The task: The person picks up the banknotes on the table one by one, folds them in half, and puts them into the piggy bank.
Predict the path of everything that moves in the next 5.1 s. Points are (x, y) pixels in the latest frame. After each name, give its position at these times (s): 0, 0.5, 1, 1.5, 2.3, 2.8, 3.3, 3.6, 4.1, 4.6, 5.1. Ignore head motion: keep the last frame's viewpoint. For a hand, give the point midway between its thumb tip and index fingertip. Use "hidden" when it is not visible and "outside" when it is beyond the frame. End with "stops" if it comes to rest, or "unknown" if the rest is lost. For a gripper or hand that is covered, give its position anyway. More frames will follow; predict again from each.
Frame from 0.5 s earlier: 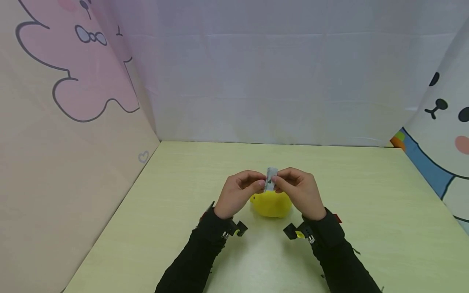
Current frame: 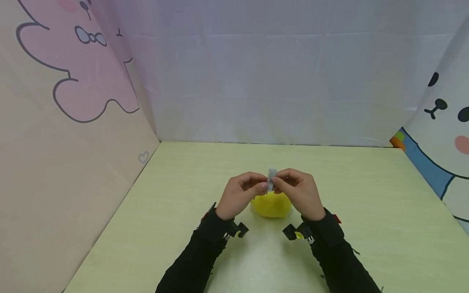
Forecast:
right hand: (271, 180) (270, 181) (269, 181) (268, 181) (272, 176) (269, 178) (271, 179) (273, 177) (271, 178) (273, 177) (280, 173)

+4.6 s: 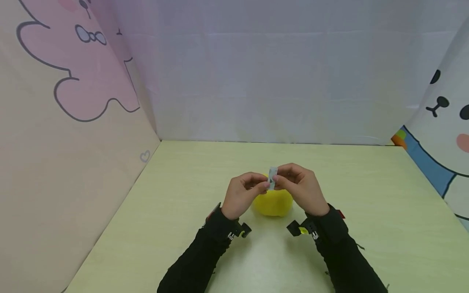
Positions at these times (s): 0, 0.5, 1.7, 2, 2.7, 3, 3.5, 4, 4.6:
small folded banknote: (273, 178) (279, 173) (284, 180) (283, 180) (281, 183) (280, 184) (279, 185) (280, 185) hidden
right hand: (273, 176) (280, 171) (285, 179) (284, 179) (281, 182) stops

